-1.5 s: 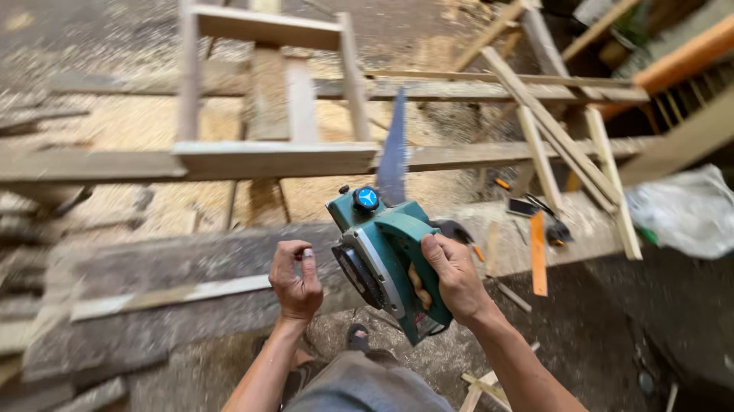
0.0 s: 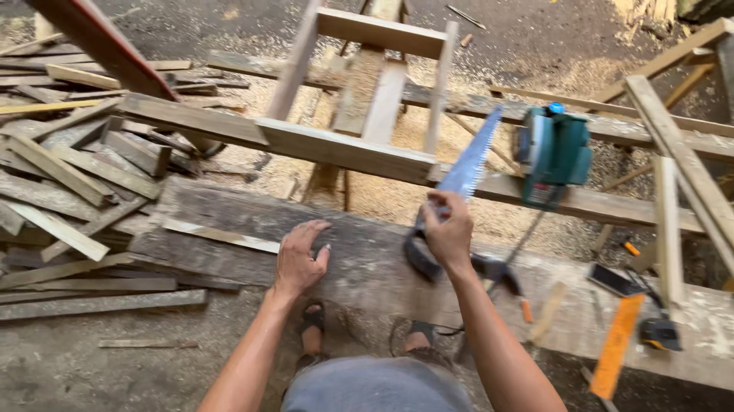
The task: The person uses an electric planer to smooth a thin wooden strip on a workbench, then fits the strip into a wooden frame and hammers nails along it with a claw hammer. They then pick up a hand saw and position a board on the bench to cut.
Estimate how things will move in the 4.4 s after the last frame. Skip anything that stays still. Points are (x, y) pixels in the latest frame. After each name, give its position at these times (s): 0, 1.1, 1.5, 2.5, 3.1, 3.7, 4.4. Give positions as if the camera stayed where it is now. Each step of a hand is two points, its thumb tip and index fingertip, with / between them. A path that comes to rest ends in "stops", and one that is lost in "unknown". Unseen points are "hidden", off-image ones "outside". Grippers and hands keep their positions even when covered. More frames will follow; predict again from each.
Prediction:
hand saw: (456, 192) (477, 195) stops
thin wooden strip: (235, 238) (226, 156) (255, 122) (233, 162) (186, 215) (168, 256) (266, 276)
wooden frame: (361, 94) (365, 93) (361, 93) (338, 107) (287, 157) (255, 204) (231, 217)
left hand: (326, 246)/(329, 222) (253, 145)/(243, 145) (281, 117)/(272, 105) (248, 147)/(242, 142) (204, 201)/(192, 187) (200, 248)/(186, 254) (310, 293)/(320, 267)
right hand: (425, 205)/(431, 193) (343, 148)/(347, 137) (346, 147)/(358, 138) (407, 172)/(421, 172) (374, 230)/(385, 220) (356, 252)/(367, 245) (358, 290)/(354, 288)

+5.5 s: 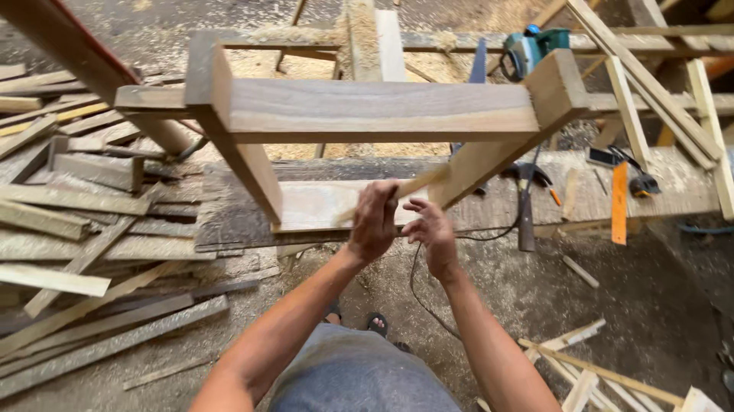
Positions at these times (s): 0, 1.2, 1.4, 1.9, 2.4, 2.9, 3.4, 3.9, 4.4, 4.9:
thin wooden strip: (392, 196) (373, 221) (361, 229) (357, 224) (361, 224) (358, 221) (358, 227) (355, 228) (354, 228) (367, 228)
left hand: (394, 195)/(397, 188) (360, 219)/(344, 213) (383, 240)/(377, 215) (363, 209)/(365, 201) (357, 213)/(367, 200) (356, 211)/(369, 197) (355, 217)/(364, 201) (365, 220)/(368, 194) (408, 246)/(419, 224) (472, 251)/(485, 234)
right hand: (424, 210)/(412, 201) (418, 225)/(413, 232) (402, 237)/(403, 225) (392, 211)/(389, 203) (388, 210)/(381, 195) (395, 214)/(386, 199) (381, 224)/(380, 196) (376, 223)/(377, 189) (453, 230)/(451, 228) (511, 215)/(514, 215)

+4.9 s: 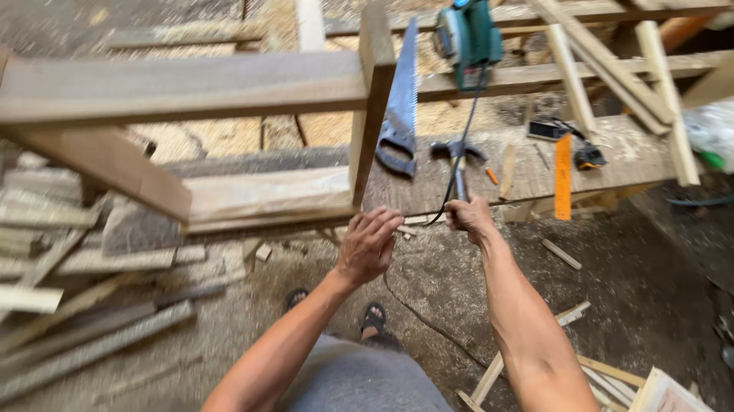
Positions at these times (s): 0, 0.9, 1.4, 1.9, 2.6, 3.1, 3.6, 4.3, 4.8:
thin wooden strip: (272, 221) (266, 220) (262, 221) (260, 220) (262, 219) (256, 220) (260, 222) stops
claw hammer: (460, 181) (376, 218) (362, 207) (365, 205) (357, 204) (333, 152) (336, 150) (335, 167) (335, 160)
left hand: (390, 238)/(400, 219) (329, 185)/(323, 161) (333, 194)/(327, 164) (333, 194)/(328, 164) (341, 210)/(327, 176) (339, 212)/(312, 187) (337, 216)/(311, 189) (335, 216)/(312, 189) (338, 215)/(318, 185)
right hand: (440, 198)/(446, 197) (374, 240)/(382, 232) (359, 224)/(366, 212) (362, 224)/(368, 215) (359, 221)/(364, 222) (344, 173)/(348, 163) (341, 180)/(345, 173) (332, 183)/(337, 177) (329, 179)/(337, 174)

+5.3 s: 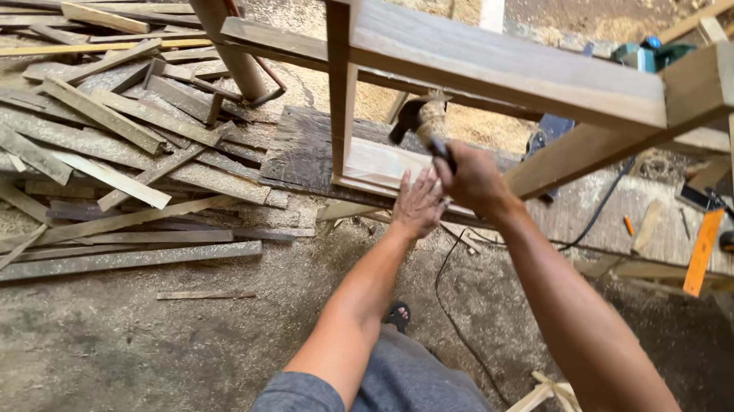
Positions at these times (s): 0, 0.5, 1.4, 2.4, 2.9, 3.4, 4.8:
thin wooden strip: (401, 197) (414, 200) (416, 200) (413, 198) (404, 197) (400, 201) (407, 206)
claw hammer: (434, 137) (383, 208) (376, 209) (379, 195) (435, 207) (477, 262) (439, 254)
left hand: (455, 197)/(458, 165) (461, 204)/(464, 178) (457, 207)/(461, 180) (455, 197)/(469, 173) (447, 212)/(454, 188) (441, 206)/(450, 174) (442, 213)/(455, 191)
right hand: (437, 162)/(442, 167) (399, 217)/(373, 197) (381, 218)/(374, 205) (384, 206)/(375, 185) (434, 219)/(441, 206) (476, 250)/(464, 256) (457, 249)/(438, 246)

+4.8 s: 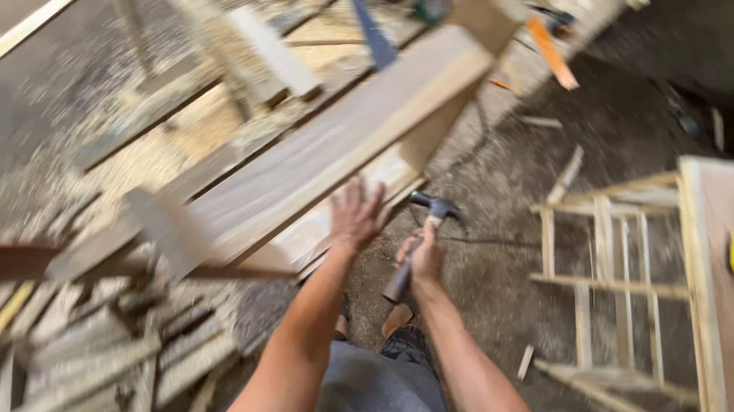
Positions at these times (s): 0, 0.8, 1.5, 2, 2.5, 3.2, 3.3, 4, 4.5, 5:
wooden frame: (338, 183) (338, 183) (338, 183) (338, 183) (336, 143) (283, 162) (299, 184) stops
claw hammer: (422, 237) (350, 272) (350, 258) (348, 213) (374, 209) (513, 153) (511, 150) (497, 97) (493, 94) (507, 92)
left hand: (390, 206)/(380, 180) (403, 210)/(378, 182) (399, 198)/(375, 175) (383, 205)/(374, 177) (380, 215)/(373, 193) (341, 204)/(331, 205) (347, 209)/(338, 207) (484, 128)/(482, 117) (486, 120)/(478, 110) (518, 95)/(511, 78)
right hand: (429, 221)/(415, 232) (357, 275)/(343, 260) (364, 258)/(345, 246) (354, 220)/(355, 225) (377, 215)/(374, 212) (496, 157)/(504, 168) (492, 153)/(501, 164) (490, 108)/(488, 93) (486, 114)/(482, 94) (517, 83)/(507, 79)

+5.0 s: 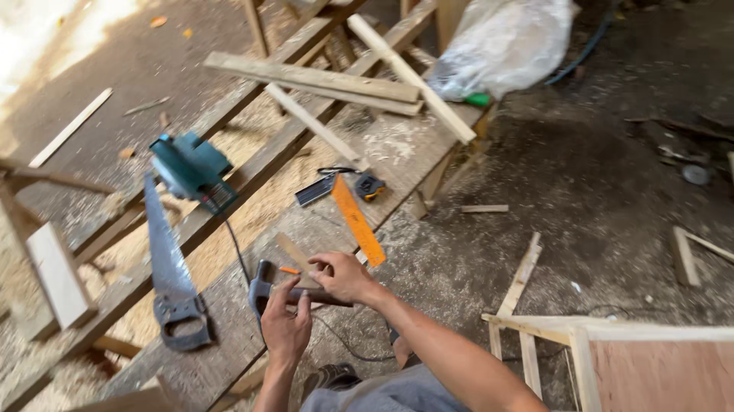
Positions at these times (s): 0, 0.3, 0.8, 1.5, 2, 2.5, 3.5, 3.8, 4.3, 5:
left hand: (305, 294)/(296, 275) (338, 275)/(335, 252) (396, 375)/(409, 352) outside outside outside outside outside outside outside
right hand: (312, 274)/(311, 262) (361, 264)/(360, 252) outside/(467, 407) outside outside outside outside outside outside outside

